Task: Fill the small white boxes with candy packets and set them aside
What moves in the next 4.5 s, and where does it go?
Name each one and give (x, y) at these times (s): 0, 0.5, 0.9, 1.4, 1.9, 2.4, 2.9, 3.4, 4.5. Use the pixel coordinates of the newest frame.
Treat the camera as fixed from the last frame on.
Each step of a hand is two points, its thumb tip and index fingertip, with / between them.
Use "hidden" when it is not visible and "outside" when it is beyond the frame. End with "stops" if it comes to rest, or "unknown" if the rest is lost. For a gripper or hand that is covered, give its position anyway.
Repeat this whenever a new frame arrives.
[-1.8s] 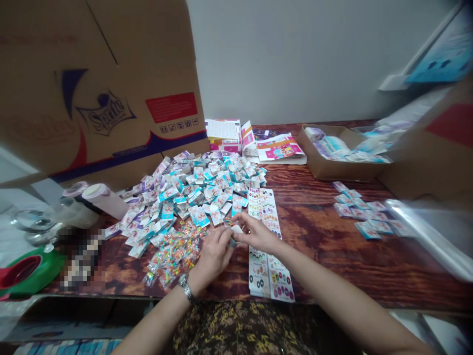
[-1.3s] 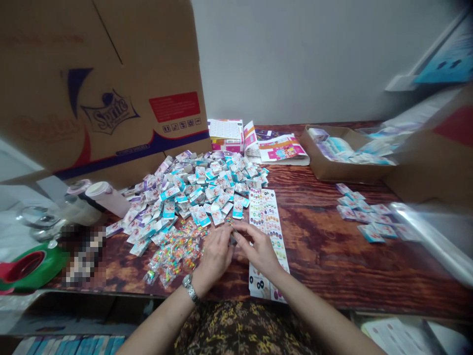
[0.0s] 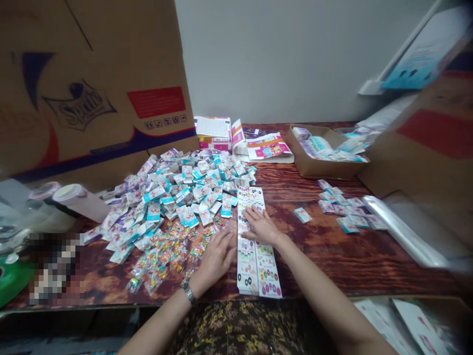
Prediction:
small white and blue box: hidden hidden hidden (204, 218) (204, 218) (202, 210) (215, 222) (218, 230) (223, 239)
small sticker sheet: (249, 223) (236, 231) (231, 240) (224, 236) (212, 249) (216, 240) (228, 217) (225, 227) hidden
clear candy packet: hidden hidden hidden hidden (205, 248) (213, 238) (225, 216) (222, 226) hidden
left hand: (232, 249)/(236, 234) (234, 238)/(235, 230) (227, 234)/(228, 227) (216, 240)/(220, 238) (193, 233)/(195, 232) (214, 217)/(208, 210) (209, 238)/(213, 215) (212, 240)/(218, 218) (219, 251)/(223, 225)
right hand: (244, 236)/(242, 214) (245, 226)/(235, 224) (234, 245)/(226, 242) (226, 229)/(221, 230) (212, 256)/(212, 260) (219, 247)/(214, 248) (229, 220)/(224, 216) (227, 230)/(222, 229) (228, 236)/(228, 232)

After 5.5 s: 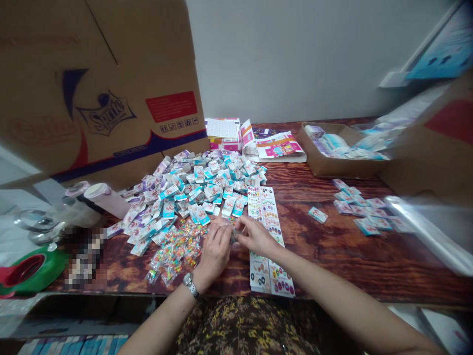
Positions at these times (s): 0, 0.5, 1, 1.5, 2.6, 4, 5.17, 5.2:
small white and blue box: (233, 234) (235, 229) (235, 234) (233, 234) (310, 217) stops
small sticker sheet: hidden hidden hidden hidden (258, 223) (238, 241) (226, 228) (226, 228)
left hand: (227, 241)/(235, 225) (230, 241)/(236, 226) (229, 242)/(236, 224) (229, 243)/(232, 223) (239, 244)/(241, 228) (236, 236)/(238, 234) (224, 248)/(226, 238) (224, 249)/(226, 238)
right hand: (236, 236)/(236, 230) (242, 235)/(238, 231) (241, 231)/(235, 224) (236, 233)/(232, 229) (255, 229)/(251, 220) (247, 247)/(237, 245) (232, 226)/(230, 225) (231, 226)/(229, 225)

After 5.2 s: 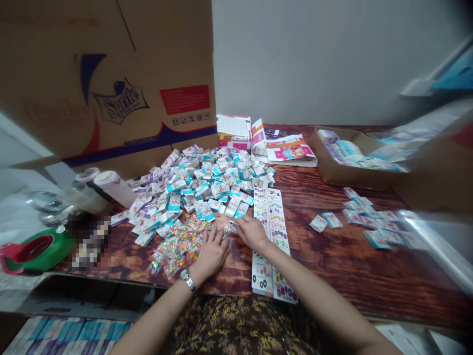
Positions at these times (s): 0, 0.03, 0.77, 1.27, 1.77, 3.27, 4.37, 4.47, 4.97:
small white and blue box: hidden hidden hidden (205, 202) (216, 224) (231, 239) stops
small sticker sheet: (231, 227) (231, 227) (221, 234) (234, 225) (233, 221) (235, 232) hidden hidden hidden
clear candy packet: (225, 231) (225, 231) (216, 239) (231, 226) (229, 223) (232, 231) (237, 236) (236, 237) hidden
left hand: (228, 247)/(230, 236) (228, 248)/(230, 237) (223, 258)/(224, 250) (205, 210)/(213, 211) (215, 217)/(220, 219) (224, 246)/(235, 235) (225, 243)/(235, 232) (226, 244)/(236, 230) (226, 244)/(232, 230)
right hand: (238, 226)/(236, 224) (236, 225)/(234, 224) (223, 237)/(222, 238) (233, 220)/(235, 226) (236, 219)/(240, 225) (237, 241)/(238, 230) (240, 234)/(243, 230) (240, 234)/(243, 230) (239, 236)/(237, 231)

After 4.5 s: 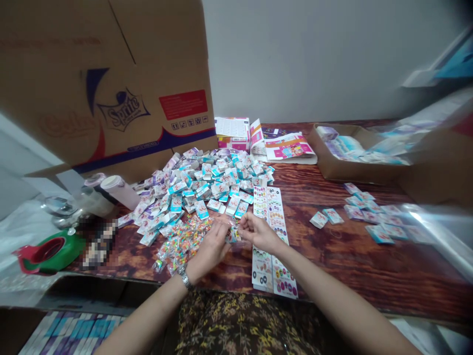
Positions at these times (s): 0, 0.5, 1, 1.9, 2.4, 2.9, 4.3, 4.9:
small white and blue box: (231, 235) (230, 235) (231, 233) (236, 229) (236, 232) (236, 233) (329, 217) (329, 217)
small sticker sheet: hidden hidden hidden hidden hidden hidden (278, 229) (262, 237)
left hand: (225, 241)/(234, 227) (225, 241)/(231, 227) (226, 239)/(233, 224) (232, 237)/(238, 225) (233, 240)/(237, 223) (234, 239)/(235, 219) (258, 253)/(261, 240) (255, 229)/(256, 233)
right hand: (238, 231)/(242, 227) (237, 233)/(236, 228) (236, 233)/(237, 228) (246, 231)/(241, 226) (244, 229)/(239, 226) (242, 230)/(237, 229) (277, 234)/(272, 217) (274, 230)/(262, 227)

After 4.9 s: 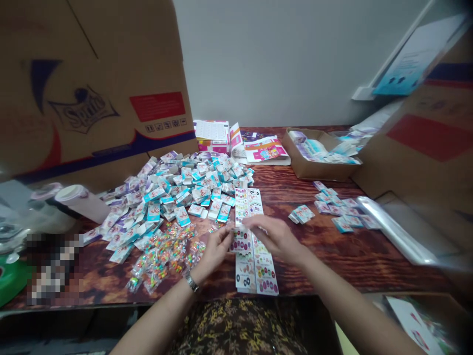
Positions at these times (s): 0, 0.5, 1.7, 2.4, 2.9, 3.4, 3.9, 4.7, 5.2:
small white and blue box: hidden hidden (200, 213) (206, 211) (207, 220) (213, 231) (212, 233) (222, 236) (223, 233)
small sticker sheet: (242, 240) (238, 237) (211, 231) (225, 228) (221, 230) (224, 233) hidden hidden hidden
clear candy packet: hidden hidden (205, 235) (221, 227) (216, 231) (221, 235) hidden hidden hidden
left hand: (236, 233)/(238, 236) (231, 234)/(235, 229) (200, 234)/(206, 231) (215, 207)/(206, 206) (210, 215)/(211, 224) (213, 219)/(213, 225) (217, 230)/(213, 219) (216, 243)/(223, 227) (221, 240)/(224, 230)
right hand: (253, 232)/(241, 230) (238, 234)/(234, 226) (212, 233)/(210, 234) (226, 225)/(224, 227) (225, 228)/(224, 230) (222, 236)/(221, 230) (222, 235)/(225, 228) (226, 234)/(222, 226) (228, 229)/(226, 219)

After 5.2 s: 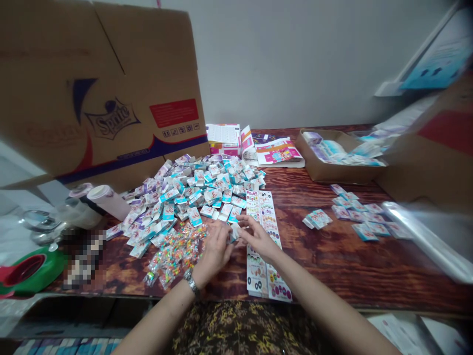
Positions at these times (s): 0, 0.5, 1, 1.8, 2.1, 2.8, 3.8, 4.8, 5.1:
small white and blue box: (234, 234) (234, 235) (231, 237) (232, 235) (240, 235) (304, 221) stops
small sticker sheet: hidden hidden hidden hidden hidden (272, 227) (247, 240) (248, 228) (247, 227)
left hand: (232, 241)/(235, 231) (230, 243)/(236, 230) (227, 243)/(231, 226) (230, 242)/(227, 222) (240, 245)/(237, 221) (250, 253)/(253, 237) (240, 234)/(243, 231) (244, 229)/(242, 219) (228, 250)/(229, 235)
right hand: (240, 230)/(237, 221) (236, 233)/(235, 227) (233, 232)/(230, 230) (239, 240)/(234, 226) (243, 239)/(241, 227) (271, 237)/(267, 225) (249, 234)/(244, 228) (251, 231)/(251, 233) (249, 229)/(247, 229)

